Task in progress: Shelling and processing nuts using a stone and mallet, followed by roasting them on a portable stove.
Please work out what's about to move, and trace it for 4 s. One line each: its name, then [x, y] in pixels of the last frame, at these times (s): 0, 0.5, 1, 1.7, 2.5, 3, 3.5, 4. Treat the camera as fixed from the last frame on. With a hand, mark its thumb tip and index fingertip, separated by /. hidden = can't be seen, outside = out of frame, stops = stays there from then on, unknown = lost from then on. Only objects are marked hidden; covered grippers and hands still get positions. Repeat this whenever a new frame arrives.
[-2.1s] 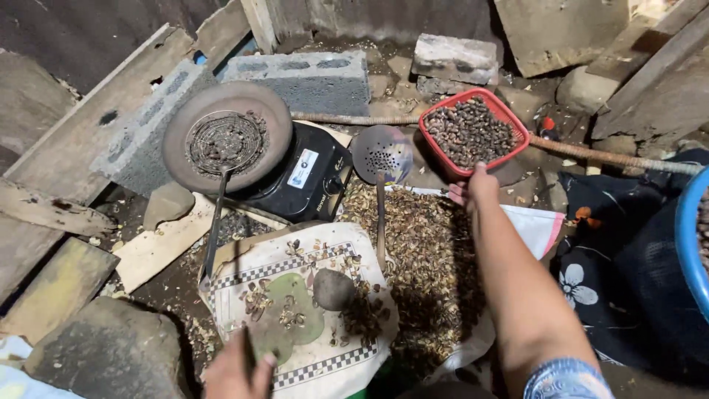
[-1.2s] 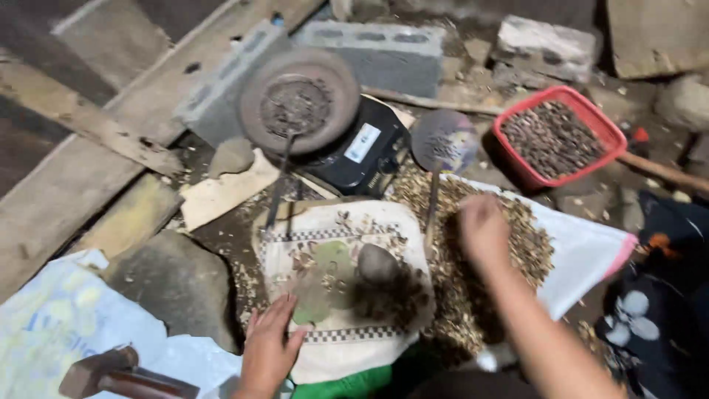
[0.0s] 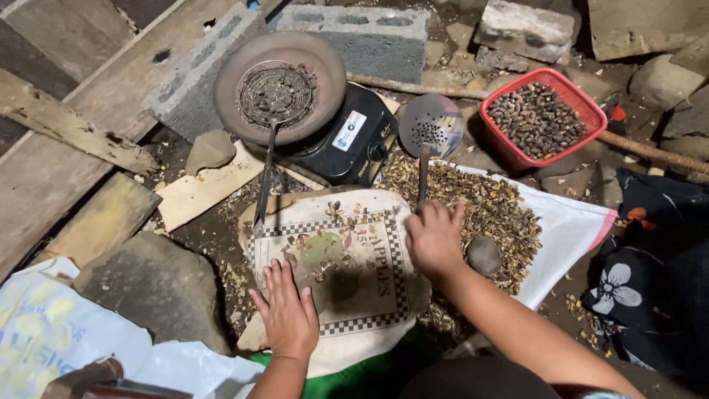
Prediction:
long-handled wire mesh skimmer: [275, 120] [275, 120] [274, 123] [301, 99] [314, 113] [313, 103] stops
handful of roasted nuts: hidden hidden hidden hidden hidden hidden [294, 98] [321, 282]
left hand: [307, 289]/[282, 262] [302, 290]/[280, 263] [302, 289]/[280, 261] [298, 290]/[278, 263] [311, 295]/[305, 273] [325, 290]/[316, 271] [319, 290]/[305, 264] [311, 263]/[325, 260]
right hand: [402, 234]/[400, 231] [403, 207]/[404, 200] [272, 188]/[290, 194] [349, 147]/[347, 134] [365, 125]/[362, 118] [259, 100]/[275, 80] [285, 86]/[283, 86] [340, 259]/[331, 251]

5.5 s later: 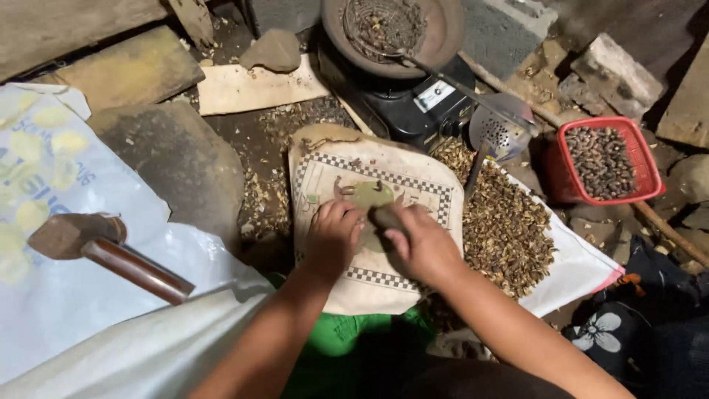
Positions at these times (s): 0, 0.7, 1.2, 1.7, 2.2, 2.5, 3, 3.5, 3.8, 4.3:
round grey stone: [387, 217] [368, 213] [378, 198] [379, 208] [365, 203] [378, 201] [378, 205] [371, 200] [371, 216] [363, 195]
handful of roasted nuts: hidden hidden [342, 211] [346, 210] [343, 210] [342, 209] [360, 222] [365, 230] stops
left hand: [361, 227]/[362, 210] [350, 220]/[351, 206] [343, 220]/[342, 203] [345, 220]/[344, 203] [351, 216]/[350, 203] [341, 217]/[340, 201] [358, 222]/[350, 205] [336, 223]/[338, 211] [348, 219]/[345, 210] [330, 224]/[331, 211]
right hand: [390, 232]/[391, 202] [375, 230]/[368, 203] [375, 204]/[376, 184] [378, 215]/[377, 190] [370, 219]/[367, 191] [376, 211]/[380, 187] [378, 220]/[379, 193] [370, 207]/[369, 185] [373, 224]/[369, 197] [362, 206]/[363, 184]

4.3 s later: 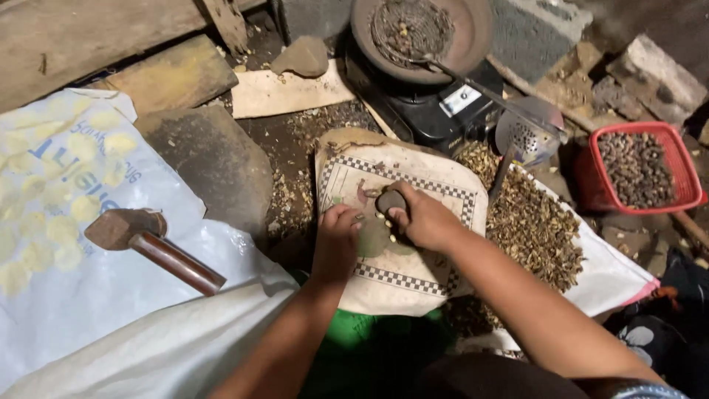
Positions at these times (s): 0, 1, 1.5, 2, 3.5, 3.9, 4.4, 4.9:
round grey stone: [390, 203] [376, 199] [371, 201] [354, 214] [376, 197] [428, 186] stops
handful of roasted nuts: [390, 229] [390, 229] [390, 229] [390, 229] [390, 229] [366, 236] [395, 231] [389, 219]
left hand: [357, 229]/[358, 217] [347, 236]/[352, 222] [355, 223]/[346, 195] [367, 246]/[333, 213] [430, 356]/[424, 319] outside/[395, 386] [386, 267]/[383, 263] [376, 230]/[381, 225]
right hand: [389, 213]/[390, 192] [377, 208]/[378, 178] [374, 217]/[369, 194] [366, 231]/[350, 205] [382, 219]/[371, 195] [384, 227]/[378, 222] [420, 241]/[419, 240] [405, 236]/[398, 230]

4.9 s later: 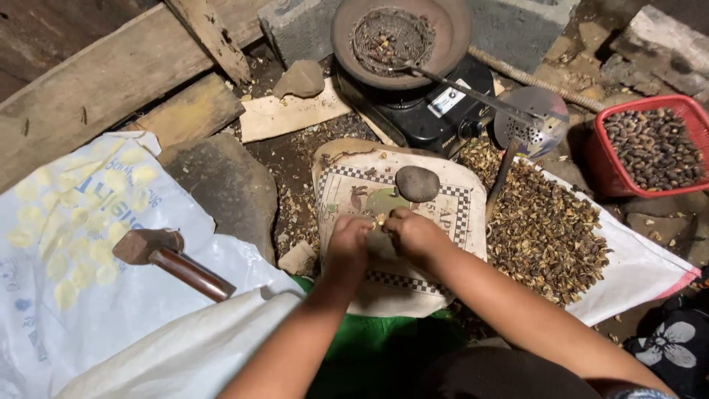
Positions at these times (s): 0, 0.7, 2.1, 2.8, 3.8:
metal mallet with brown handle: [165, 258] [165, 258] [165, 258] [157, 255] [108, 212]
left hand: [366, 232]/[372, 227] [376, 229]/[375, 222] [362, 241]/[369, 248] [112, 258]/[114, 253] [85, 287]/[79, 280]
right hand: [395, 236]/[389, 231] [403, 232]/[403, 235] [358, 252]/[345, 230] [165, 270]/[181, 249] [106, 228]/[139, 213]

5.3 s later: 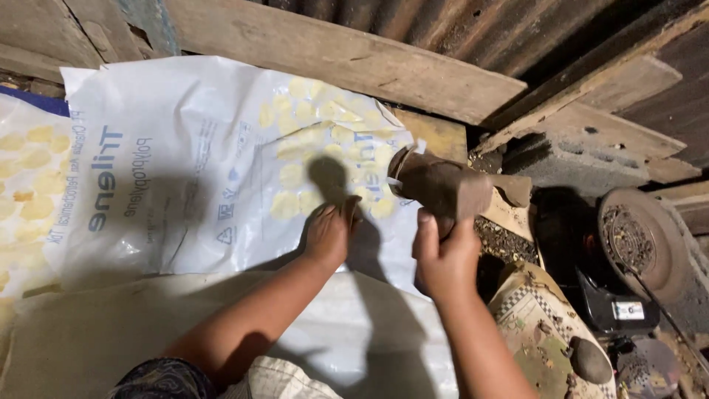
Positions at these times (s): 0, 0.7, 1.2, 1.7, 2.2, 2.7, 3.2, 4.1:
metal mallet with brown handle: [443, 199] [372, 230] [444, 201] [382, 227] [393, 226] [385, 214] [412, 234] [412, 234]
left hand: [353, 222]/[354, 205] [324, 240]/[326, 232] [330, 235]/[334, 227] [325, 233]/[323, 228] [331, 240]/[327, 222] [309, 250]/[308, 243] [327, 251]/[324, 241] [334, 254]/[327, 243]
right hand: [414, 216]/[425, 215] [367, 240]/[384, 237] [423, 218]/[437, 205] [373, 237]/[390, 239] [376, 242]/[391, 236] [372, 223]/[391, 226] [393, 254]/[409, 246] [391, 257]/[405, 248]

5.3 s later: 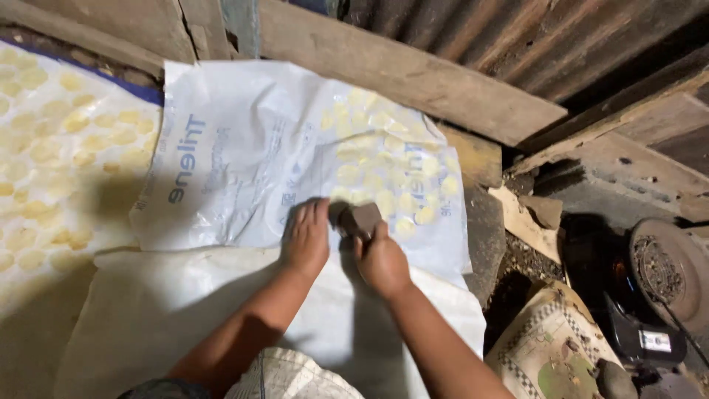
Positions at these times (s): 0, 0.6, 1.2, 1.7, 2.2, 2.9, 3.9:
metal mallet with brown handle: [362, 224] [363, 216] [371, 233] [371, 233] [371, 233] [451, 249] [446, 253]
white Trilene plastic sheet with flattened chips: [301, 168] [301, 168] [301, 168] [311, 166] [299, 153] [316, 166] [332, 163]
left hand: [324, 224]/[326, 202] [318, 225]/[319, 213] [204, 191]/[186, 179] [155, 199]/[149, 207] [98, 149]/[90, 144] [336, 205]/[323, 175] unknown
right hand: [367, 236]/[381, 228] [358, 227]/[378, 218] [413, 222]/[409, 225] [465, 154]/[464, 168] [501, 185]/[497, 186] [440, 266]/[456, 248] [441, 280]/[461, 266]

